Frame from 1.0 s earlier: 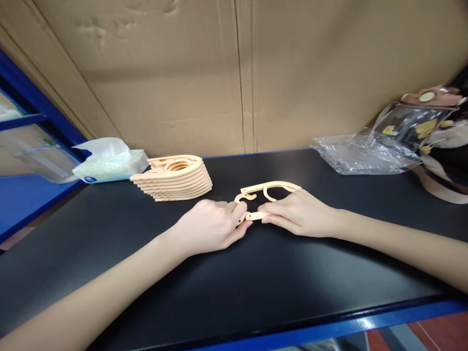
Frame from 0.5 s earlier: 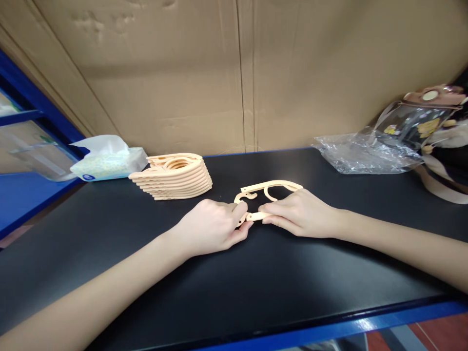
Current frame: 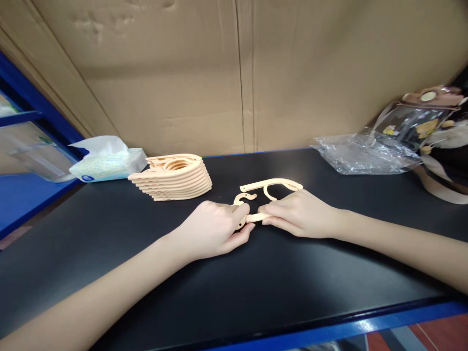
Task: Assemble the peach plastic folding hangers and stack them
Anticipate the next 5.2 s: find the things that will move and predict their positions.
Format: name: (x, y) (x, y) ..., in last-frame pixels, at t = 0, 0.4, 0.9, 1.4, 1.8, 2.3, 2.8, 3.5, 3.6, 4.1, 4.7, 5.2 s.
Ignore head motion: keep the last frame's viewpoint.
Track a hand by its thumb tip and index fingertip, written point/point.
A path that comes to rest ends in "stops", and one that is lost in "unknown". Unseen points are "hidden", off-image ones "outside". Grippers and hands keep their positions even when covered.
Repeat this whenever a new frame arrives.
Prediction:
peach plastic folding hanger: (265, 201) (262, 201) (261, 200) (260, 204) (261, 199) (261, 191) (261, 196) (257, 196) (256, 197) (248, 199) (241, 213) (241, 210)
left hand: (248, 224)/(237, 228) (250, 224)/(239, 227) (246, 222)/(237, 225) (244, 226)/(237, 231) (241, 219)/(249, 223) (237, 206)/(247, 211) (248, 222)/(254, 214) (238, 209)/(254, 202) (238, 206)/(250, 202) (231, 194)/(229, 199) (234, 210)/(231, 199) (227, 204)/(238, 201)
right hand: (267, 219)/(263, 219) (265, 223)/(261, 218) (271, 199)/(271, 199) (271, 189)/(267, 196) (276, 185)/(268, 187) (276, 184)/(269, 182) (274, 185)/(269, 183) (270, 194)/(261, 192) (271, 196)/(259, 194) (268, 208)/(254, 204) (268, 206)/(253, 198) (277, 191)/(274, 190)

